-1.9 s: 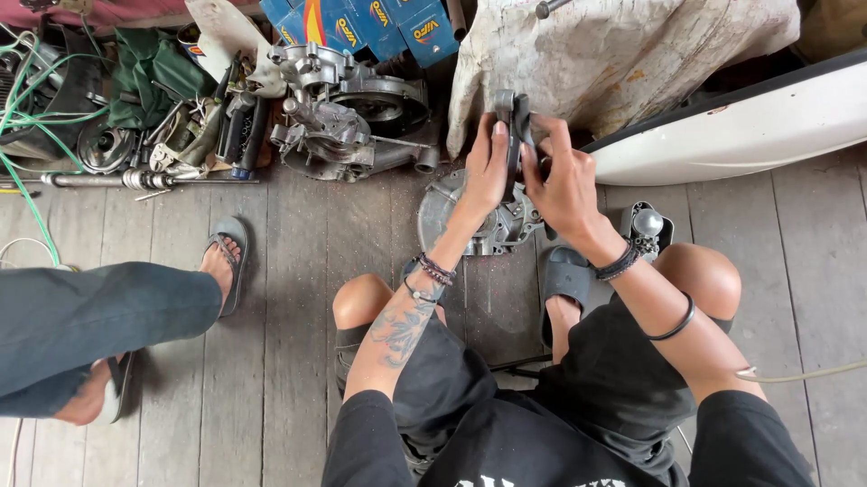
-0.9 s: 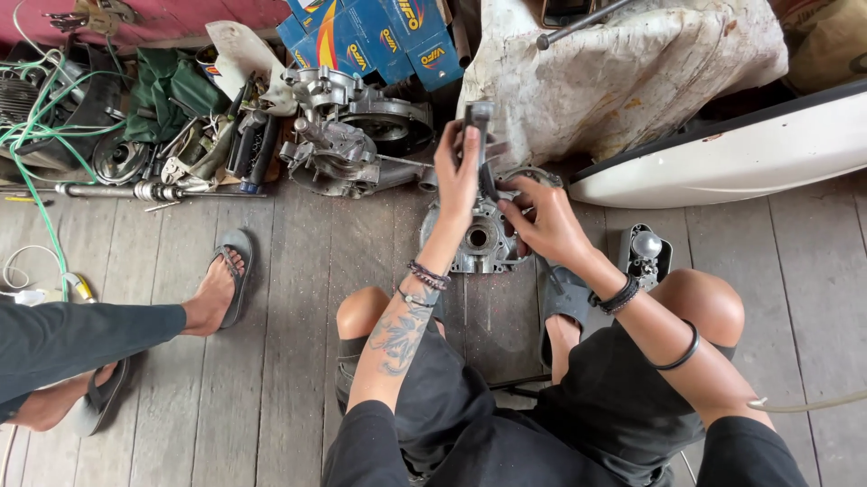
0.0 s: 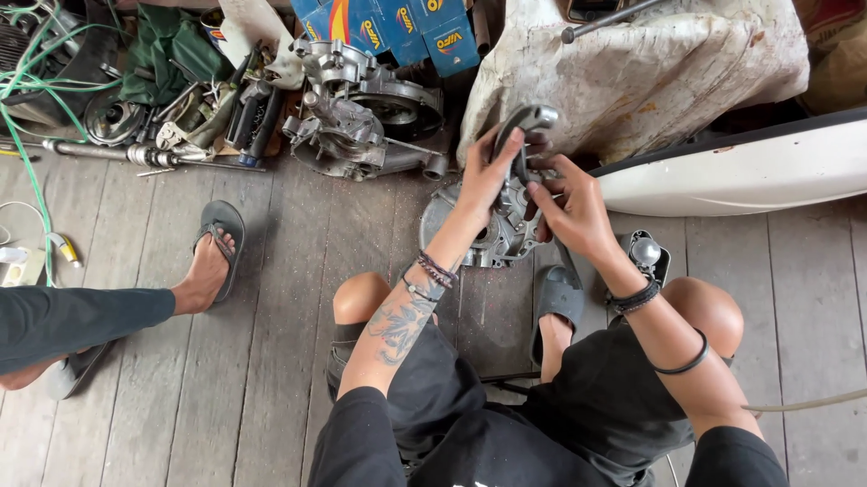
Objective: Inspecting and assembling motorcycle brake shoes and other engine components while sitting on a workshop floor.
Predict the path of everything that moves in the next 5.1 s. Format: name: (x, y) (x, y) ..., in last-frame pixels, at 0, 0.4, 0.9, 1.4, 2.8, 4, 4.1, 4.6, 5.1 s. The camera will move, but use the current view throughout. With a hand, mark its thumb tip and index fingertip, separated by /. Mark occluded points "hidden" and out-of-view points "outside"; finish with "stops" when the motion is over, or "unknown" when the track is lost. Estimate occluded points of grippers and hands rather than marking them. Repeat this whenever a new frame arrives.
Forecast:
curved metal brake shoe: (516, 139) (519, 146) (503, 150) (492, 138) (522, 134) (534, 137) (533, 137) (509, 133) (497, 132)
black-handled wire brush: (549, 214) (548, 218) (538, 227) (533, 226) (542, 211) (552, 204) (553, 209) (546, 211) (554, 202)
left hand: (530, 124)/(508, 122) (513, 125)/(505, 132) (496, 114)/(512, 123) (478, 108)/(508, 126) (518, 133)/(522, 111) (540, 139)/(519, 118) (532, 143)/(523, 115) (502, 137)/(504, 111) (491, 125)/(496, 100)
right hand: (536, 186)/(529, 164) (535, 192)/(523, 172) (522, 208)/(513, 191) (523, 208)/(511, 194) (535, 180)/(533, 159) (561, 160)/(557, 143) (552, 167)/(550, 152) (526, 188)/(526, 169) (528, 200)/(525, 183)

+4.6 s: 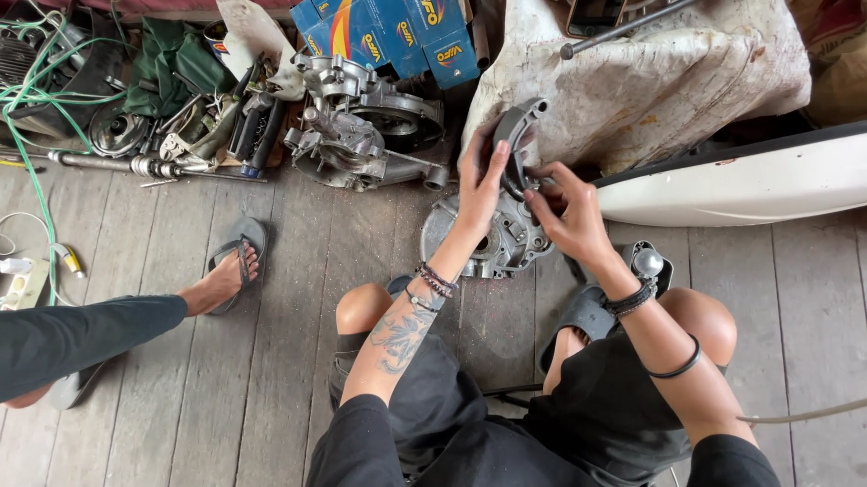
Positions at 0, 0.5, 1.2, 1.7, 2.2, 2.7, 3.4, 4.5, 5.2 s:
curved metal brake shoe: (512, 138) (500, 138) (502, 142) (533, 141) (519, 149) (512, 158) (525, 159) (578, 128) (560, 139)
black-handled wire brush: (549, 216) (557, 207) (577, 168) (616, 157) (604, 161) (568, 149) (567, 157) (645, 138) (629, 149)
left hand: (505, 142)/(507, 116) (494, 131)/(499, 106) (497, 127)/(516, 107) (527, 147)/(531, 125) (535, 147)/(525, 133) (529, 152)/(520, 162) (542, 175)/(533, 140) (555, 201)/(539, 151) (525, 195)/(527, 175)
right hand: (529, 193)/(529, 174) (531, 205)/(528, 188) (556, 171)/(562, 159) (576, 158)/(588, 152) (560, 163)/(572, 154) (539, 160)/(549, 172) (544, 163)/(564, 185) (656, 108)/(659, 124) (620, 133)/(613, 148)

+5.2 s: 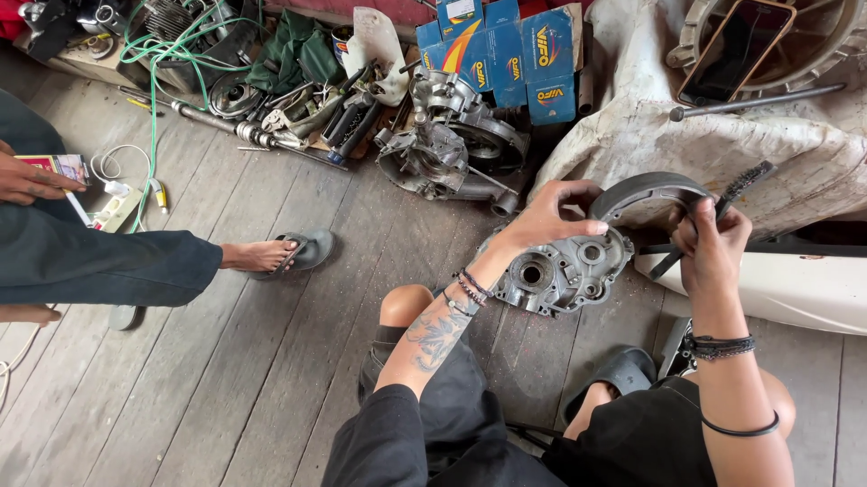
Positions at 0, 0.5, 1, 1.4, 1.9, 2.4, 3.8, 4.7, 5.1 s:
curved metal brake shoe: (648, 189) (599, 178) (597, 178) (586, 169) (592, 170) (592, 170) (629, 175) (598, 184) (594, 182)
black-handled wire brush: (714, 216) (647, 226) (633, 229) (636, 221) (640, 218) (636, 217) (689, 224) (636, 235) (639, 230)
left hand: (602, 230)/(607, 214) (583, 178)/(580, 175) (616, 196)/(599, 197) (602, 181)/(586, 184) (612, 209)/(591, 181) (610, 179)/(591, 195) (573, 169)/(571, 170) (577, 179)/(567, 171) (589, 189)/(571, 177)
right hand: (709, 199)/(696, 213) (604, 237)/(623, 238) (587, 245)/(610, 253) (604, 224)/(614, 227) (607, 222)/(621, 223) (605, 224)/(620, 217) (649, 219)/(666, 226) (607, 233)/(634, 210) (609, 231)/(628, 218)

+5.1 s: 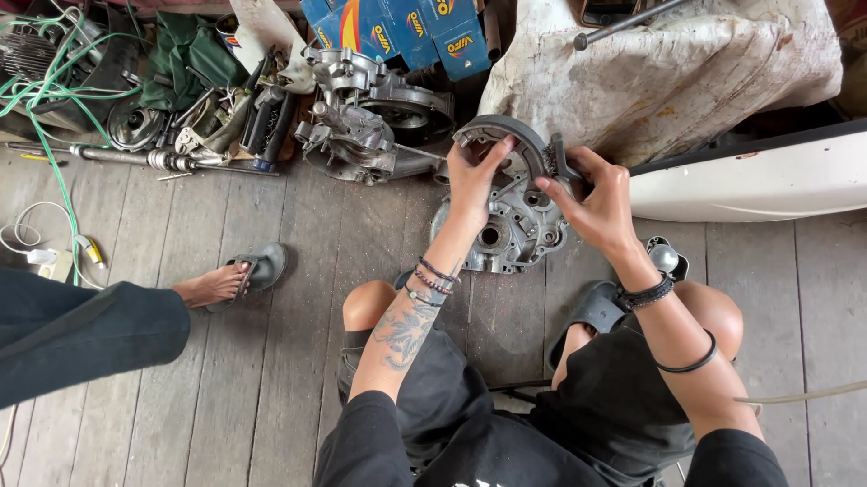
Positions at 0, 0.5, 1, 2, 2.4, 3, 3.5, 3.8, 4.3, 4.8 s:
curved metal brake shoe: (512, 133) (522, 129) (528, 123) (569, 157) (591, 144) (567, 144) (552, 144) (552, 160) (539, 149) (563, 150)
black-handled wire brush: (566, 173) (570, 167) (591, 158) (617, 153) (623, 154) (671, 149) (624, 155) (630, 153) (629, 162) (624, 174)
left hand: (510, 141)/(492, 132) (537, 160)/(499, 132) (560, 175)/(522, 133) (526, 176)/(539, 127) (574, 177)/(552, 145) (539, 146)/(525, 135) (534, 135)/(538, 106) (493, 117)/(556, 109) (492, 118)/(540, 114) (559, 167)/(554, 122)
right hand: (538, 182)/(553, 163) (539, 174)/(557, 158) (570, 156)/(576, 172) (576, 150)/(591, 159) (596, 140)/(611, 156) (646, 129)/(646, 112) (592, 150)/(598, 149) (595, 152)/(602, 163) (618, 144)/(621, 143) (579, 175)/(598, 166)

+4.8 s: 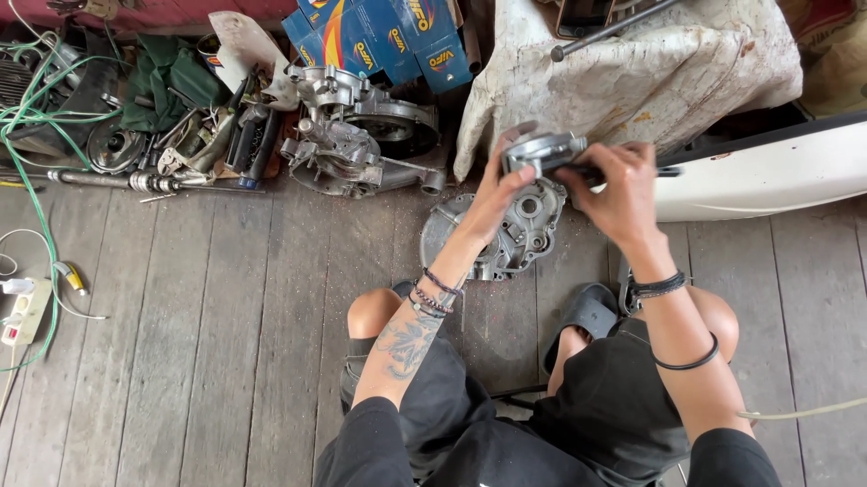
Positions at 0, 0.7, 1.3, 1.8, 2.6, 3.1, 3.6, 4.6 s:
curved metal brake shoe: (542, 150) (537, 149) (528, 137) (543, 149) (549, 151) (541, 155) (500, 149) (486, 140)
black-handled wire brush: (603, 172) (600, 175) (634, 150) (630, 158) (592, 166) (574, 181) (577, 192) (575, 189)
left hand: (538, 167)/(532, 124) (532, 163)/(528, 126) (532, 174)/(524, 115) (536, 157)/(541, 131) (526, 145)/(543, 131) (531, 155)/(534, 142) (483, 136)/(502, 128) (465, 132)/(491, 132)
right hand: (560, 174)/(577, 165) (558, 174)/(575, 167) (599, 144)/(613, 142) (583, 154)/(601, 151) (552, 166)/(576, 162) (539, 184)/(560, 179) (542, 197)/(551, 197) (542, 191)/(554, 188)

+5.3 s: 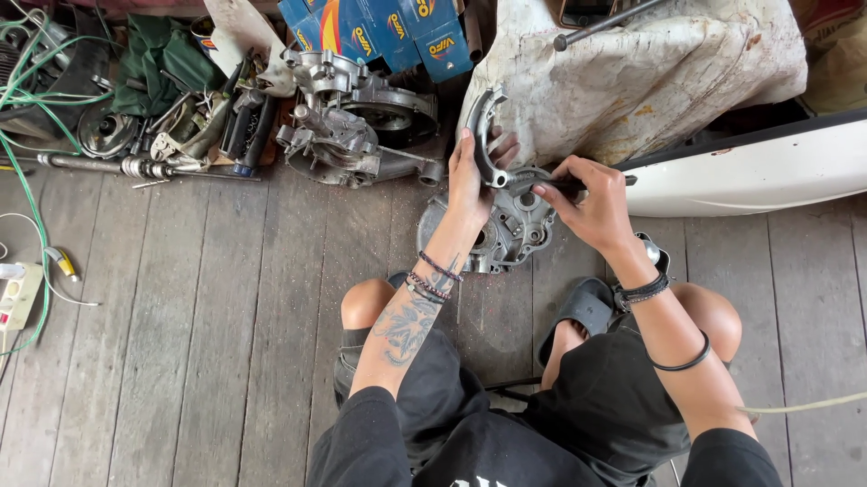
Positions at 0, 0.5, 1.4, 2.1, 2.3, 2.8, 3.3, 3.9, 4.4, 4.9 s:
curved metal brake shoe: (482, 137) (486, 136) (488, 134) (507, 150) (511, 154) (539, 152) (531, 158) (548, 146) stops
black-handled wire brush: (569, 184) (568, 178) (608, 166) (560, 200) (562, 197) (619, 169) (630, 150) (634, 158) stops
left hand: (463, 130)/(484, 131) (486, 132)/(464, 136) (493, 141)/(480, 131) (492, 127)/(521, 132) (501, 130)/(524, 138) (530, 141)/(543, 135) (534, 145)/(539, 133) (558, 160)/(546, 129) stops
right hand: (535, 183)/(552, 184) (531, 189)/(558, 180) (560, 166)/(587, 162) (526, 200)/(543, 205) (530, 201)/(547, 204) (571, 154)/(605, 160) (588, 141)/(618, 146) (582, 152)/(614, 150) stops

